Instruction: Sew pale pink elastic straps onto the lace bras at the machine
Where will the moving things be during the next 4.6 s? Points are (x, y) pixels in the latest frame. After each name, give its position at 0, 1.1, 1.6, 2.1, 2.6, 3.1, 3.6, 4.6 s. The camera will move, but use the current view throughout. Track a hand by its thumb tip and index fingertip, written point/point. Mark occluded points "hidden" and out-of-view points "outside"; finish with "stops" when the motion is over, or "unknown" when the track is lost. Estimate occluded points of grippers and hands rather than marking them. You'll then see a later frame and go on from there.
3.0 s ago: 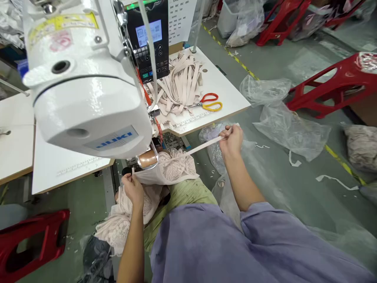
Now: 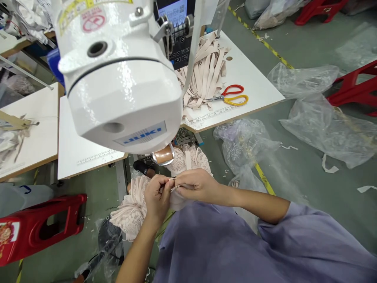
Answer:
pale pink lace bra: (178, 189) (182, 182) (181, 181) (178, 170) (174, 170) (179, 169) (181, 163) (185, 159)
left hand: (170, 180)/(172, 184) (175, 181)/(177, 181) (174, 177)/(173, 181) (157, 169)/(164, 159) (155, 166)/(162, 157) (157, 168)/(165, 158) (158, 164)/(163, 157) (160, 164)/(163, 152)
right hand: (178, 188)/(177, 194) (183, 179)/(180, 184) (180, 176)/(179, 178) (169, 153)/(178, 155) (173, 155)/(165, 153) (176, 159)/(170, 147) (171, 144)/(160, 142) (175, 142)/(163, 143)

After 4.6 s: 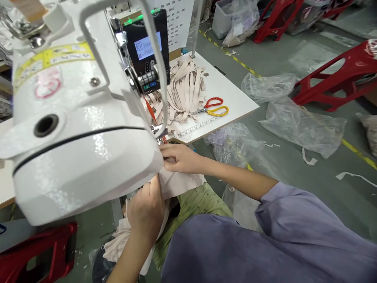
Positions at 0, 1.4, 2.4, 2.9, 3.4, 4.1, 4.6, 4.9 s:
pale pink lace bra: (177, 181) (144, 241) (169, 212) (182, 207) (196, 203) (172, 212) (171, 211) (169, 214)
red and yellow handled scissors: (211, 108) (211, 108) (211, 108) (211, 108) (213, 111) (188, 202) (190, 201) (183, 206)
left hand: (152, 189)/(154, 175) (130, 224)/(137, 226) (152, 208)/(156, 208) unknown
right hand: (165, 164)/(153, 165) (139, 244)/(129, 215) (154, 207)/(150, 201) (198, 119)/(189, 118) (218, 111)/(212, 105) (192, 212)/(184, 198) (194, 208)/(184, 196) (189, 217)/(180, 201)

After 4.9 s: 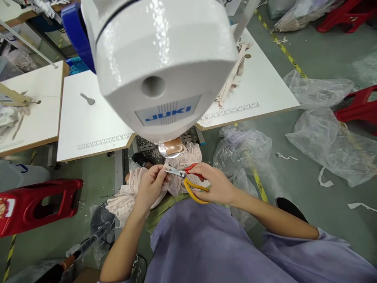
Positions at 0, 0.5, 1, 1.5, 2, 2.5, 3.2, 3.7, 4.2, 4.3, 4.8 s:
pale pink lace bra: (176, 181) (176, 180) (188, 175) (188, 180) (193, 159) (188, 152) (185, 151) (185, 151) (189, 149) (188, 149) (189, 156)
red and yellow handled scissors: (190, 178) (188, 178) (227, 115) (236, 96) stops
left hand: (167, 168)/(170, 173) (165, 167)/(166, 176) (158, 166)/(160, 162) (183, 173)/(179, 179) (172, 158)/(172, 151) (167, 155)/(168, 148) (164, 155)/(164, 147) (163, 154)/(163, 147) (171, 153)/(170, 147) (170, 153)/(170, 147) (165, 156)/(168, 150)
right hand: (193, 189)/(188, 174) (191, 183)/(184, 173) (228, 119)/(227, 113) (190, 197)/(176, 174) (179, 131)/(181, 130) (173, 124)/(171, 125) (170, 125)/(171, 124) (172, 124)/(173, 124) (175, 121)/(177, 123) (176, 121)/(178, 123) (181, 125)/(181, 128)

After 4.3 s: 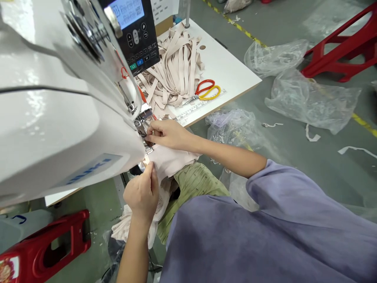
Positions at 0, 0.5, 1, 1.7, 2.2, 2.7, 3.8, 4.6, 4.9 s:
pale pink lace bra: (168, 161) (170, 169) (175, 184) (174, 192) (176, 196) (175, 198) (162, 180) (196, 196) (182, 193)
pale pink elastic strap: hidden hidden hidden hidden hidden hidden hidden (185, 67) (189, 119)
left hand: (151, 171)/(150, 164) (147, 177)/(149, 168) (150, 185)/(152, 178) (164, 195)/(167, 194) (169, 202)/(172, 201) (166, 205)/(170, 209) unknown
right hand: (147, 138)/(151, 138) (152, 142)/(154, 143) (164, 159)/(164, 162) (182, 207)/(182, 212) (184, 211)/(182, 214) (185, 213)/(181, 216) (205, 177)/(208, 172) (177, 72)/(184, 76) (181, 117)/(183, 123)

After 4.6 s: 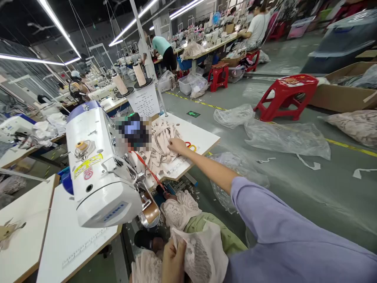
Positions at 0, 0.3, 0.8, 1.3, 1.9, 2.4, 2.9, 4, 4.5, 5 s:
pale pink lace bra: (199, 250) (184, 247) (183, 259) (184, 245) (166, 240) (168, 243) (168, 237) outside outside outside
pale pink elastic strap: (170, 142) (176, 175) (168, 231) (168, 220) (157, 215) (158, 216) (153, 214) (177, 277) (166, 264) (153, 262)
left hand: (185, 239)/(191, 241) (167, 236)/(172, 246) (173, 245)/(170, 261) (170, 241)/(169, 237) (152, 229)/(155, 221) (153, 228)/(156, 221) (154, 234)/(158, 226) (174, 281)/(177, 282) (163, 270)/(168, 276) (149, 266)/(154, 266)
right hand: (165, 145)/(170, 146) (170, 175)/(174, 178) (168, 247)/(167, 251) (165, 222)/(165, 227) (148, 197)/(151, 195) unknown

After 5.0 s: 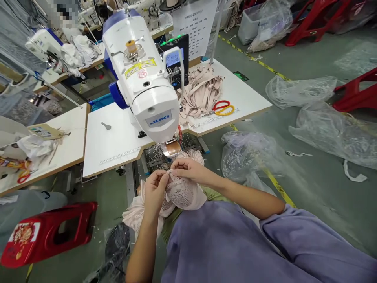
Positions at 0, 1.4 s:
pale pink lace bra: (184, 193) (134, 183)
left hand: (167, 174)/(168, 176) (98, 167)/(98, 171)
right hand: (171, 173)/(172, 172) (181, 174)/(184, 180)

